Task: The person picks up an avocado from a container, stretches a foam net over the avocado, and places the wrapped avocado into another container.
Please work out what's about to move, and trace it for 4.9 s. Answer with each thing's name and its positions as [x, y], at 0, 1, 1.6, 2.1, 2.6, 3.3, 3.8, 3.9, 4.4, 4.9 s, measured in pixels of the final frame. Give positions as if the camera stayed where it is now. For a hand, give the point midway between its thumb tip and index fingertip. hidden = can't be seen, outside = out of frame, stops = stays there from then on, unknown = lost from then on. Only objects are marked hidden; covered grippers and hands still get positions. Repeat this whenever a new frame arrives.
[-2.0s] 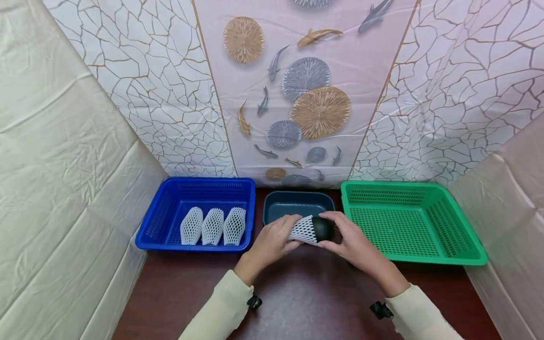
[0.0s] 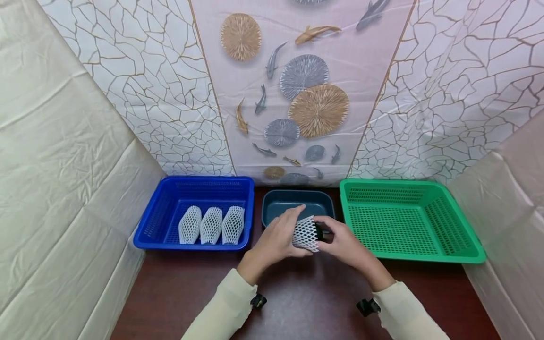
dark green avocado: [310, 233] [309, 231] [307, 233] [303, 234] [289, 224] [234, 205] [204, 203] [197, 203] [173, 206] [172, 213]
white foam net: [304, 234] [308, 232] [307, 233] [306, 235] [291, 223] [237, 204] [206, 201] [199, 202] [174, 205] [172, 212]
left hand: [314, 227] [310, 229] [309, 231] [309, 232] [295, 223] [241, 204] [210, 202] [203, 202] [179, 206] [175, 211]
right hand: [317, 229] [320, 226] [316, 228] [310, 230] [309, 219] [281, 235] [258, 244] [257, 245] [253, 248] [252, 250]

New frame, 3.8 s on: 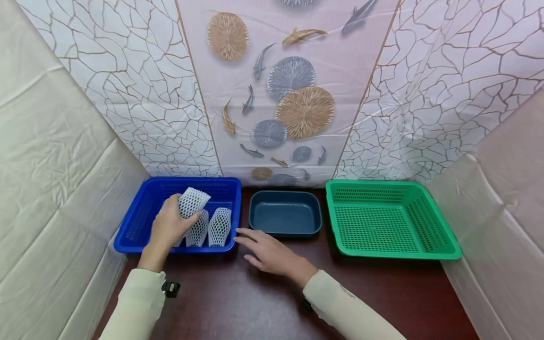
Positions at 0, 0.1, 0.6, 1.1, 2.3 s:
dark green avocado: [190, 204] [183, 204] [157, 208] [155, 215] [158, 221]
white foam net: [192, 202] [184, 203] [159, 207] [156, 214] [159, 219]
left hand: [196, 203] [189, 204] [164, 208] [159, 213] [162, 223]

